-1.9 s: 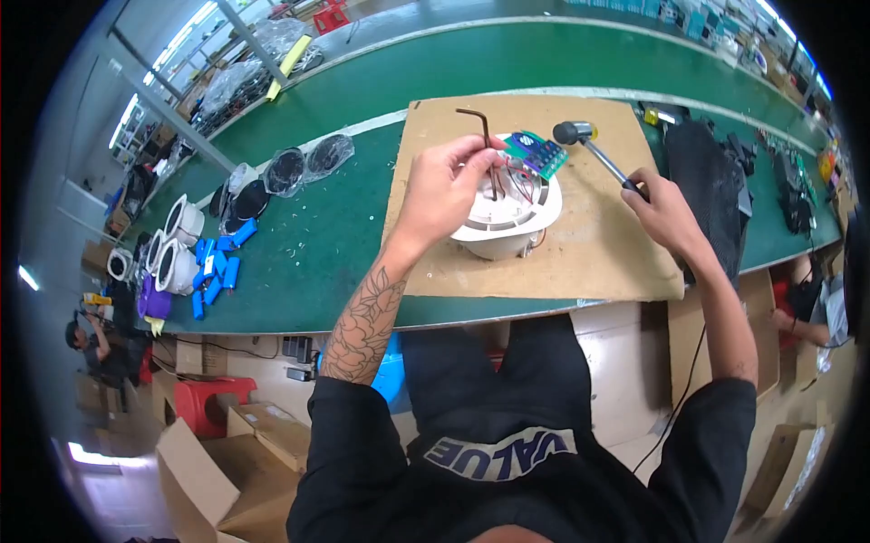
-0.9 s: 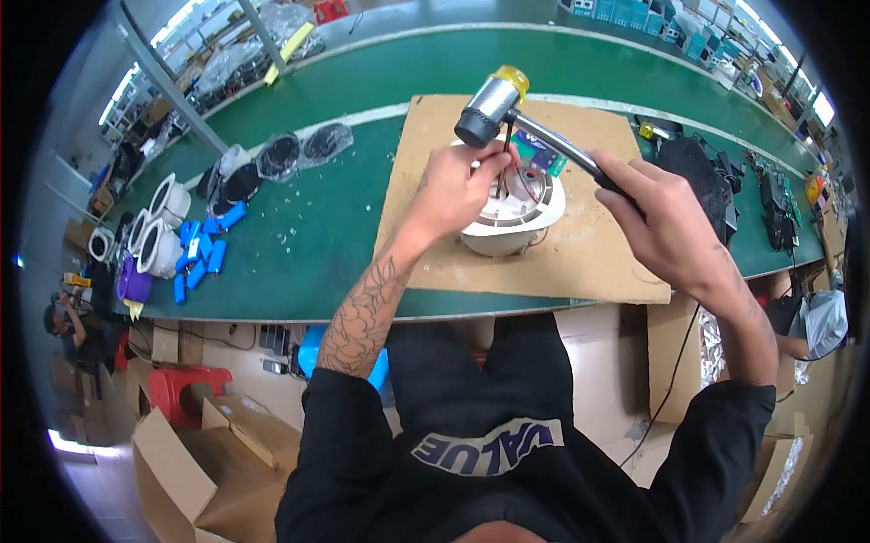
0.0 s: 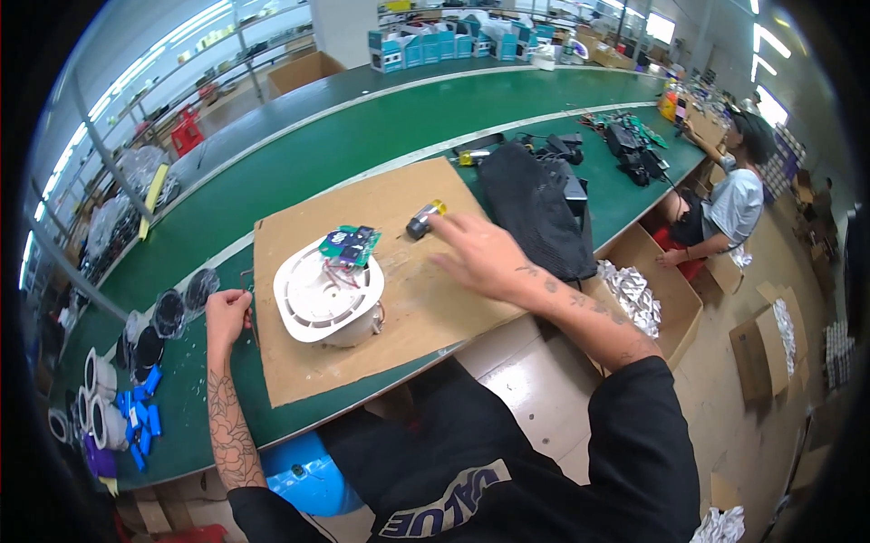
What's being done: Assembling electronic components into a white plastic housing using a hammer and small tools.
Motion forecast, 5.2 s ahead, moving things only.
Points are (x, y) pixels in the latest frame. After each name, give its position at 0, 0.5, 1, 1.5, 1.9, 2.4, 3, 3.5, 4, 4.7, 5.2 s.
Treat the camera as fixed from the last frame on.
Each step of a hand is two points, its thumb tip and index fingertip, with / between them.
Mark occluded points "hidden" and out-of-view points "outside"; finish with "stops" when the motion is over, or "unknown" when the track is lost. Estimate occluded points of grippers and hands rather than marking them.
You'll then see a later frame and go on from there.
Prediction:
white plastic housing with circuit board: (329, 289) (333, 282) (322, 273) (307, 245) (309, 258) (299, 260) (291, 248) (285, 252) (308, 217) (287, 261) (284, 266)
white plastic fan impeller: hidden hidden hidden hidden hidden hidden (277, 300) (267, 300) (231, 264) (207, 270) (215, 267)
white plastic ring: (353, 330) (353, 330) (353, 330) (353, 330) (353, 330) (353, 330) (353, 330) (353, 330) (353, 330) (353, 330) (283, 311)
left hand: (248, 291)/(251, 301) (247, 294)/(246, 297) (250, 281)/(250, 283) (254, 284)/(254, 286) (262, 284)/(263, 285) (300, 319)/(256, 257) (293, 319)/(241, 255) (289, 318)/(229, 251) (241, 277)/(197, 256) (202, 274)/(196, 266) (209, 272)/(200, 263)
right hand: (437, 257)/(434, 223) (313, 348)/(305, 310) (330, 320)/(320, 304) (317, 294)/(313, 273) (330, 301)/(314, 287) (319, 305)/(304, 287) (304, 302)/(301, 274) (301, 298)/(301, 265) (336, 256)/(332, 227) (315, 289)/(297, 276) (299, 298)/(280, 275)

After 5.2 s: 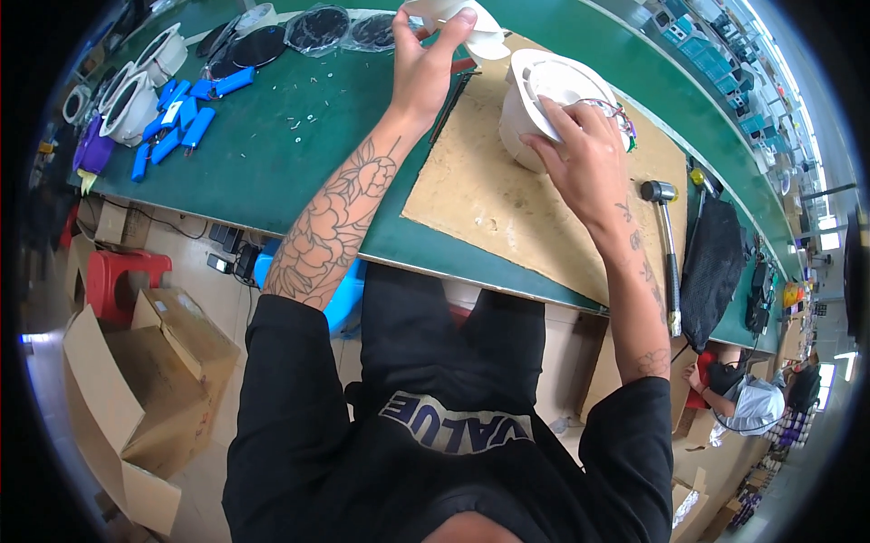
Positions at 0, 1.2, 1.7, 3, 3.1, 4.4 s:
white plastic housing with circuit board: (564, 105) (594, 102) (598, 34) (659, 78) stops
white plastic fan impeller: (459, 23) (516, 50) (504, 37) (537, 24) (558, 28) (545, 29)
white plastic ring: (523, 140) (553, 130) (573, 57) (632, 87) stops
left hand: (458, 21)/(435, 4) (462, 26)/(470, 38) (436, 15)/(459, 23) (433, 19)/(454, 38) (444, 18)/(464, 36) (454, 41)/(448, 91)
right hand: (534, 140)/(542, 104) (553, 142)/(553, 82) (579, 69)/(572, 19) (546, 13)/(556, 12) (562, 17)/(570, 20) (624, 149)/(641, 183)

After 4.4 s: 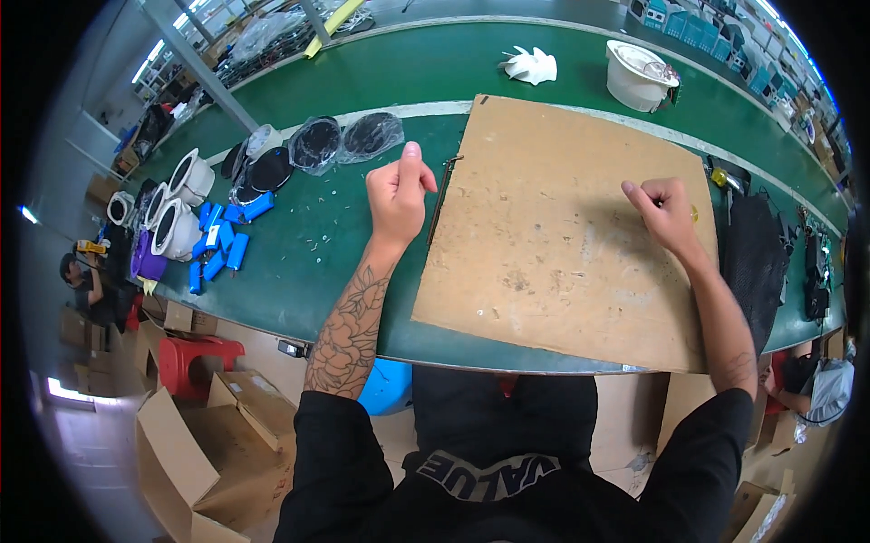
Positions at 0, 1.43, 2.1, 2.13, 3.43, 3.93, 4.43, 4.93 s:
dark L-shaped hex key: (444, 183) (444, 183) (432, 168) (435, 164) (540, 191) (534, 191) (523, 188) (525, 188)
left hand: (412, 146)/(429, 190) (383, 200)/(388, 174) (397, 169)/(392, 163) (399, 168)/(394, 161) (462, 185)/(445, 172) (459, 182)/(446, 171) (455, 182)/(442, 170) unknown
right hand: (621, 187)/(650, 217) (646, 160)/(649, 185) (651, 158)/(650, 181) (651, 157)/(651, 179) (652, 150)/(651, 174) stops

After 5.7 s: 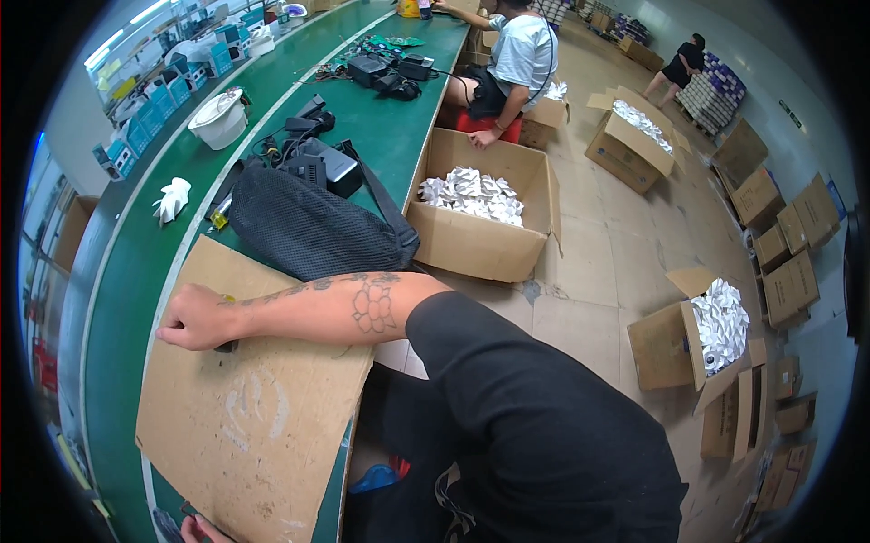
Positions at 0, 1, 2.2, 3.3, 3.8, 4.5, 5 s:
right hand: (165, 331)/(191, 332) (152, 317)/(192, 327) (185, 316)/(159, 309) (189, 305)/(164, 301) (189, 303)/(166, 302) (188, 305)/(167, 305) (190, 308)/(169, 309)

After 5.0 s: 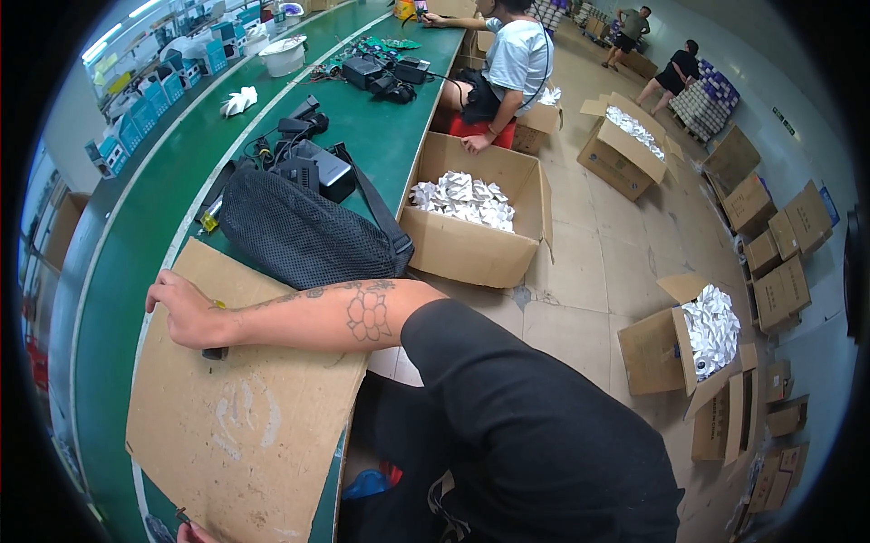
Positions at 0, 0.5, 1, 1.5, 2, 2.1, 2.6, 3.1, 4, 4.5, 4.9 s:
dark L-shaped hex key: (185, 519) (185, 518) (186, 517) (186, 516) (188, 520) (186, 517) (187, 525) (189, 537) (184, 514) (188, 516) (189, 523)
left hand: (192, 522)/(185, 523) (193, 521)/(186, 522) (193, 521)/(187, 522) (195, 520)/(188, 521) (197, 523)/(189, 523) (196, 521)/(188, 521) (197, 524)/(187, 523) (181, 536)/(173, 535) (190, 518)/(182, 514) (195, 515)/(187, 512) (193, 521)/(186, 519)
right hand: (179, 311)/(158, 312) (177, 313)/(160, 316) (180, 314)/(161, 319) (175, 318)/(164, 324) (172, 319)/(164, 326) (172, 317)/(165, 325) (167, 321)/(161, 326) (162, 324)/(155, 326) (178, 292)/(175, 293) (180, 290)/(176, 292) (173, 299)/(170, 300)

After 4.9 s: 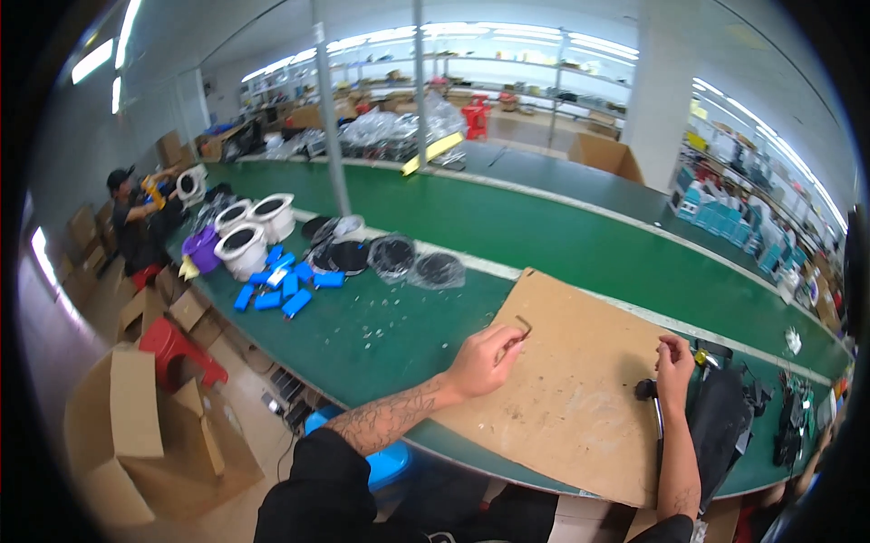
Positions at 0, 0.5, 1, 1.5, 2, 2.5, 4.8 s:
dark L-shaped hex key: (517, 339) (526, 335) (530, 337) (517, 320) (505, 322) (497, 329) (490, 312)
left hand: (520, 345)/(521, 338) (527, 338)/(522, 332) (530, 341)/(523, 336) (516, 329)/(518, 321) (508, 324)/(514, 317) (502, 325)/(505, 320) (493, 308)/(494, 306)

